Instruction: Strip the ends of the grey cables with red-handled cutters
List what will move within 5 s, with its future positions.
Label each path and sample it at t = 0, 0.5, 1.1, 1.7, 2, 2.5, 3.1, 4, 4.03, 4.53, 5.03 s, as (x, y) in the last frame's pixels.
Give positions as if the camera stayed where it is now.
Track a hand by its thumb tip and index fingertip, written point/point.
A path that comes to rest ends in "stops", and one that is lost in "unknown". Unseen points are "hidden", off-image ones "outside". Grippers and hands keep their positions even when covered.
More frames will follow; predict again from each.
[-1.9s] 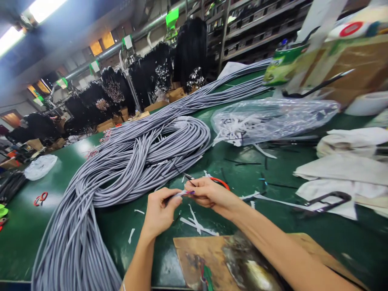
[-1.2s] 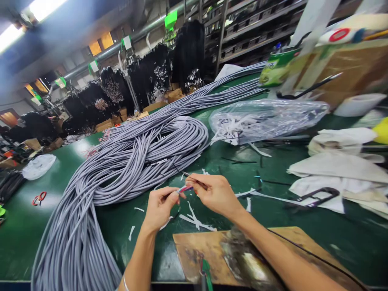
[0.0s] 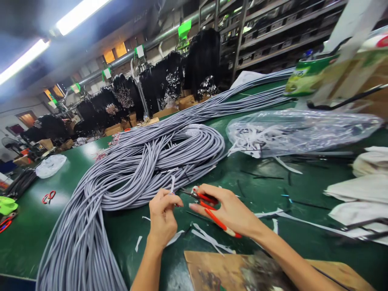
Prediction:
red-handled cutters: (211, 209) (218, 215) (218, 200) (212, 205) (214, 200) (213, 202) (213, 203) (205, 215) (205, 214) (204, 218) (217, 201)
grey cable: (172, 192) (184, 203) (185, 198) (178, 196) (181, 205) (180, 194) (177, 193) (169, 194) (170, 194) (176, 199) (174, 197)
left hand: (171, 200)/(183, 209) (177, 213)/(194, 225) (187, 199)/(191, 197) (182, 192)/(187, 196) (182, 191)/(181, 195) (186, 193)/(177, 194) (186, 193)/(178, 196) (171, 197)/(174, 207) (171, 198)/(176, 208) (172, 207)/(191, 213) (181, 194)/(180, 202)
right hand: (186, 201)/(206, 206) (189, 210)/(212, 216) (192, 199)/(204, 199) (187, 200)/(201, 205) (190, 201)/(203, 200) (187, 203)/(202, 202) (186, 203)/(202, 203) (184, 208)/(192, 208) (184, 207)/(191, 208) (191, 209)/(191, 212) (212, 194)/(217, 203)

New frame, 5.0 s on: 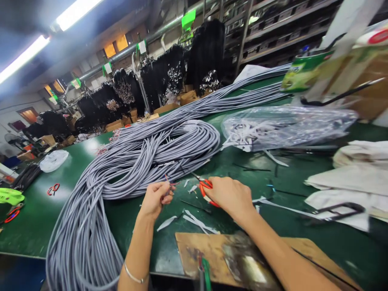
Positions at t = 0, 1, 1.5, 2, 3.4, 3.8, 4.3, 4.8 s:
red-handled cutters: (206, 188) (231, 194) stops
grey cable: (168, 185) (128, 180) hidden hidden hidden hidden hidden hidden
grey cable: hidden hidden hidden (166, 225) (186, 185) (186, 183) (185, 180) (185, 184)
thin dark blade tool: (195, 207) hidden hidden hidden (204, 182) (209, 182) (207, 188) (208, 188)
left hand: (174, 182)/(174, 189) (136, 181)/(137, 178) unknown
right hand: (204, 184)/(208, 192) (177, 185)/(177, 180) (166, 190)/(159, 179) (171, 223)/(163, 220) (186, 176)/(193, 185) (191, 174)/(194, 177) (189, 180)/(191, 192) (188, 179)/(191, 191)

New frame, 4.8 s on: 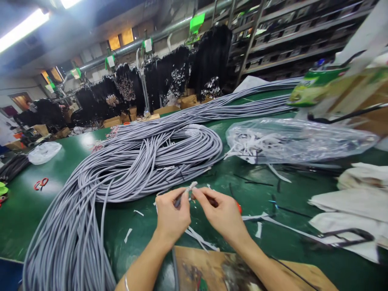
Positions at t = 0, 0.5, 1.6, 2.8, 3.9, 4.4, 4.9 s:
grey cable: (186, 192) (175, 187) (185, 201) (191, 196) (191, 200) (193, 197) (181, 203)
thin dark blade tool: (210, 200) (205, 209) (211, 206) (212, 181) hidden hidden (203, 196)
left hand: (188, 192)/(195, 193) (174, 187)/(179, 187) (186, 199)/(192, 199) (198, 195)/(194, 207) (195, 197)/(198, 208) (192, 193)/(193, 205) (185, 188)/(192, 203)
right hand: (191, 189)/(192, 201) (192, 200)/(189, 206) (196, 196)/(191, 204) (201, 184)/(193, 180) unknown

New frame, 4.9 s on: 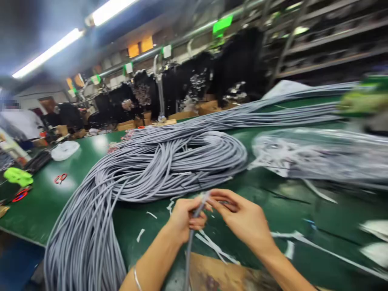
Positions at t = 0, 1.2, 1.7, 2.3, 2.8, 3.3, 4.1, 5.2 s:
grey cable: (200, 207) hidden (209, 208) (200, 199) (203, 197) (201, 197) (200, 200) (204, 203)
thin dark blade tool: (226, 203) hidden hidden (221, 213) (227, 200) hidden hidden (232, 208)

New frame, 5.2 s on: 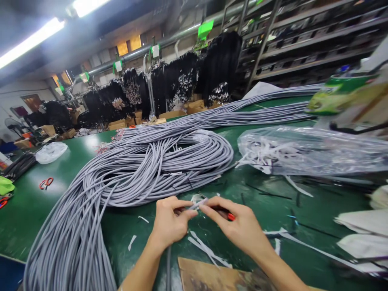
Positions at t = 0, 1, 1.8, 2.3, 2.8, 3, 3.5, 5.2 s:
grey cable: (194, 207) (195, 207) (192, 204) (200, 210) (204, 216) (200, 209) (190, 198) hidden
thin dark blade tool: (221, 212) hidden hidden hidden hidden hidden (230, 218) hidden
left hand: (193, 211)/(199, 207) (196, 208)/(200, 211) (193, 202)/(196, 195) (211, 213)/(208, 216) (205, 216)/(211, 217) (202, 210)/(206, 212) (192, 199)/(197, 196) unknown
right hand: (198, 203)/(200, 212) (200, 204)/(197, 211) (191, 207)/(196, 221) (202, 198)/(203, 208) (202, 197)/(216, 222) (203, 193)/(207, 214) (202, 207)/(202, 224) unknown

